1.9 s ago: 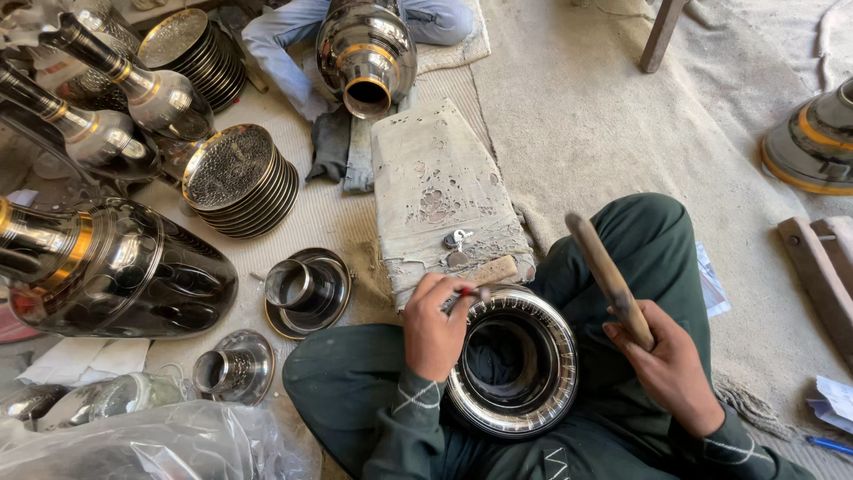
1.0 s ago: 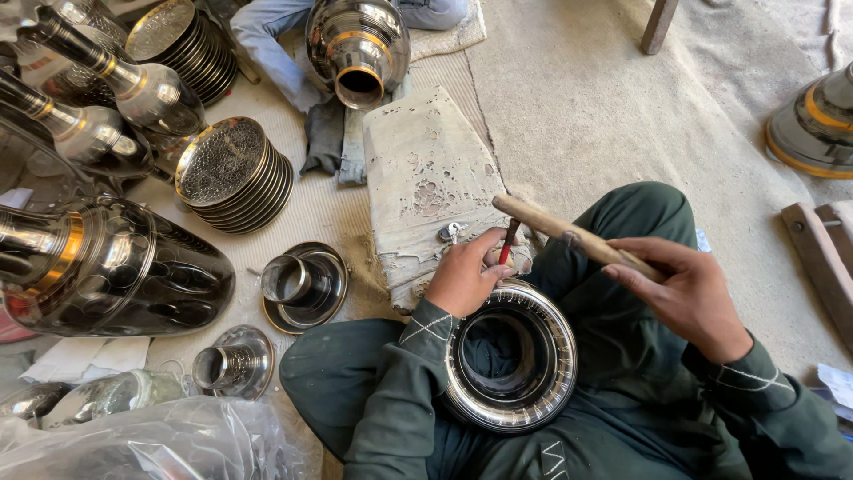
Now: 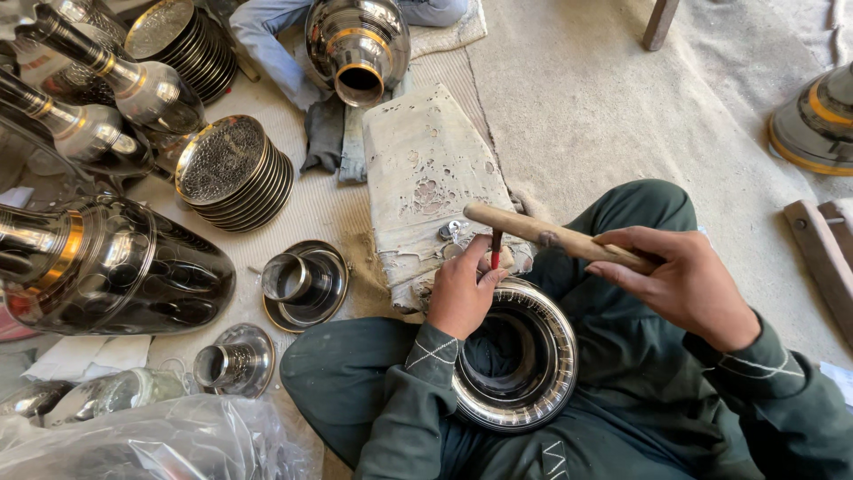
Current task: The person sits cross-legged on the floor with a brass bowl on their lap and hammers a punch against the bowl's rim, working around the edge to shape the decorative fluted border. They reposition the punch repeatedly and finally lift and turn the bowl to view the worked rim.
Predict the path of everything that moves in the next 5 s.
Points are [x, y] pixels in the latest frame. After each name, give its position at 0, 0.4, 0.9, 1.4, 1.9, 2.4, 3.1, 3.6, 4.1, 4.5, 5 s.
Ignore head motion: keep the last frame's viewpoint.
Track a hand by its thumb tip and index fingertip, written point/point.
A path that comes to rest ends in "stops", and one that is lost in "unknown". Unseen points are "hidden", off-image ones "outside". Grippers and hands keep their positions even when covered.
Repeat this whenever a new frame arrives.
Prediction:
wooden mallet stick: [560, 239] [568, 221] [561, 251] [569, 258] [574, 262] [588, 266] [573, 282] [579, 273] [570, 237] [557, 237] [552, 223]
metal punch with red grip: [496, 253] [495, 254] [499, 263] [504, 269] [506, 268] [504, 269] [507, 276] [488, 268] [483, 249] stops
left hand: [506, 270]/[497, 248] [506, 271]/[496, 244] [511, 276]/[502, 256] [510, 283]/[507, 249] [511, 285]/[508, 251] [511, 287]/[507, 248] [513, 286]/[513, 256] [506, 279]/[502, 251] [494, 271]/[491, 239] [495, 272]/[483, 244] [492, 274]/[481, 252]
right hand: [599, 275]/[599, 244] [604, 264]/[608, 233] [595, 291]/[602, 259] [601, 309]/[617, 277] [601, 309]/[622, 283] [614, 322]/[639, 293] [602, 331]/[617, 303] [610, 326]/[626, 296] [607, 278]/[611, 250] [591, 270]/[594, 248] [588, 253]/[596, 224]

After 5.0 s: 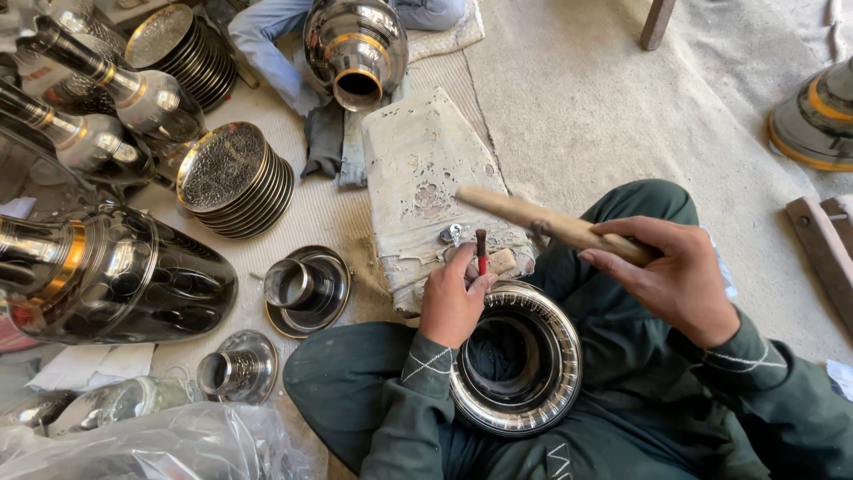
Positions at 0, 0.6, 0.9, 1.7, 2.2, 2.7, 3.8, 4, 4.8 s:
wooden mallet stick: [553, 225] [544, 252] [555, 241] [543, 276] [555, 253] [529, 213] [508, 214] [503, 220] [503, 269]
metal punch with red grip: [481, 257] [482, 269] [483, 272] [494, 284] [464, 262] [469, 258] [468, 269] [469, 272] [479, 292]
left hand: [494, 277]/[482, 255] [495, 282]/[482, 270] [496, 285]/[482, 269] [503, 294]/[496, 270] [480, 280]/[469, 255] [482, 278]/[475, 256] [481, 285]/[465, 255] [482, 288]/[467, 264] [492, 297]/[481, 283]
right hand: [590, 255]/[597, 226] [582, 289]/[589, 255] [594, 286]/[610, 255] [584, 322]/[597, 291] [575, 316]/[582, 263] [578, 244]/[566, 206] [582, 248]/[548, 202] [577, 255]/[548, 210] [579, 285]/[549, 247]

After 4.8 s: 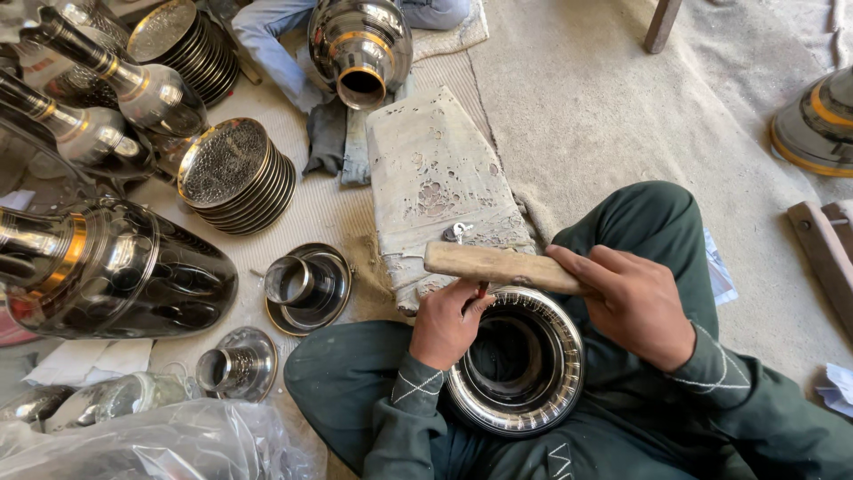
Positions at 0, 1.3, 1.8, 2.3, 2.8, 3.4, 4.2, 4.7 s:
wooden mallet stick: [507, 268] [496, 218] [496, 243] [483, 252] [497, 253] [511, 276] [540, 265] [563, 264]
metal punch with red grip: [481, 291] [456, 267] [453, 275] [457, 285] [459, 289] [465, 298] [413, 314] [406, 339]
left hand: [494, 297]/[484, 283] [473, 283]/[460, 263] [471, 287]/[453, 267] [475, 295]/[457, 288] [476, 299]/[458, 289] [480, 305]/[469, 287] [433, 312]/[420, 308] [421, 346]/[419, 338]
right hand: [583, 286]/[553, 247] [562, 243]/[554, 232] [576, 248]/[552, 240] [561, 261]/[543, 234] [566, 269]/[556, 251] [573, 294]/[559, 264] [569, 295]/[571, 287] [562, 314]/[564, 311]

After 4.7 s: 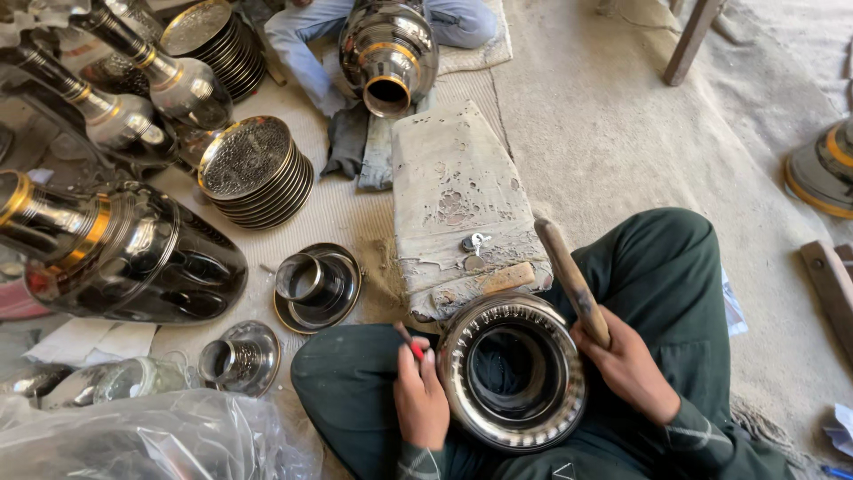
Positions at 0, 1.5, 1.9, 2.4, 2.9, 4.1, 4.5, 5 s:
wooden mallet stick: [573, 283] [592, 237] [584, 225] [566, 261] [568, 263] [566, 264] [559, 233] [560, 220]
metal punch with red grip: [412, 345] [519, 262] [515, 262] [512, 276] [511, 280] [494, 266] stops
left hand: [426, 354]/[424, 346] [522, 282]/[524, 247] [522, 285]/[521, 262] [522, 290]/[517, 267] [523, 295]/[515, 270] [506, 288]/[499, 260] [508, 285]/[504, 261] [508, 288]/[495, 263]
right hand: [570, 333]/[571, 330] [611, 283]/[621, 277] [622, 268]/[634, 267] [632, 289]/[620, 270] [635, 293]/[624, 269] [601, 299]/[603, 285] [620, 264]/[610, 248] [610, 258]/[605, 248]

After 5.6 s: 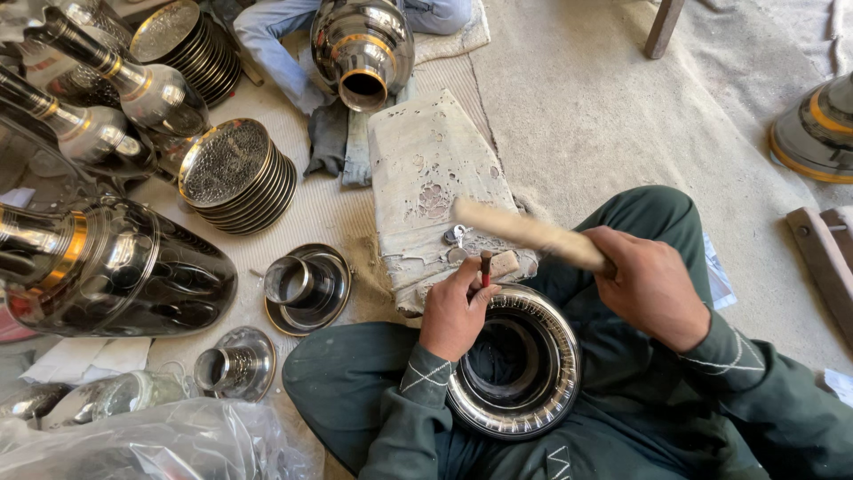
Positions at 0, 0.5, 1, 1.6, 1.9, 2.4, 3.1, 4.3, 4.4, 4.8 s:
wooden mallet stick: [533, 235] [536, 258] [553, 248] [528, 234] [524, 218] [513, 239] [512, 258] [529, 242] [522, 227] [508, 240]
metal punch with red grip: [485, 272] [492, 283] [467, 263] [478, 258] [474, 261] [468, 269] [472, 279] [456, 268] stops
left hand: [498, 286]/[485, 268] [501, 293]/[493, 269] [484, 281]/[474, 259] [488, 279]/[482, 253] [486, 282]/[475, 260] [483, 286]/[469, 262] [486, 290]/[474, 275] [472, 287]/[464, 259] [472, 287]/[465, 256] [474, 286]/[466, 266]
right hand: [595, 267]/[585, 244] [597, 288]/[583, 261] [583, 279]/[585, 264] [590, 254]/[576, 239] [592, 245]/[578, 230] [586, 261]/[574, 248] [583, 274]/[570, 257] [586, 269]/[570, 244] [574, 258]/[564, 236] [573, 253]/[553, 237]

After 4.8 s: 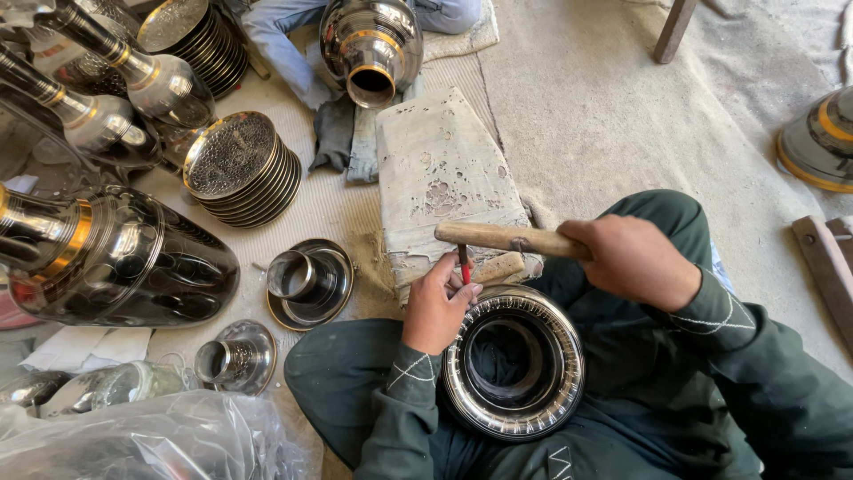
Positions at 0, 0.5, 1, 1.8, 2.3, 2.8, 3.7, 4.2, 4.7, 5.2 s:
round metal bowl with fluted rim: [513, 363] [513, 363] [513, 363] [513, 363] [512, 366] [518, 364] [466, 369] [471, 378] stops
wooden mallet stick: [513, 240] [499, 228] [492, 237] [499, 262] [517, 276] [565, 256] [580, 304] [547, 238] [552, 217] [540, 256]
metal punch with red grip: [464, 267] [458, 271] [462, 278] [466, 288] [435, 309] [419, 362] [418, 294] [488, 277] stops
left hand: [478, 285]/[470, 265] [475, 288]/[460, 271] [479, 293]/[464, 282] [481, 298]/[466, 290] [453, 304]/[440, 301] [435, 368]/[438, 366] [421, 300]/[414, 289] [492, 307]/[490, 259] [498, 297]/[493, 254] [495, 301]/[490, 277]
right hand: [579, 254]/[558, 239] [575, 247]/[549, 223] [568, 262]/[550, 245] [574, 283]/[555, 252] [572, 300]/[558, 273] [563, 303]/[557, 291] [589, 353]/[591, 325] [550, 281]/[550, 274] [559, 253]/[558, 244] [566, 276]/[565, 264]

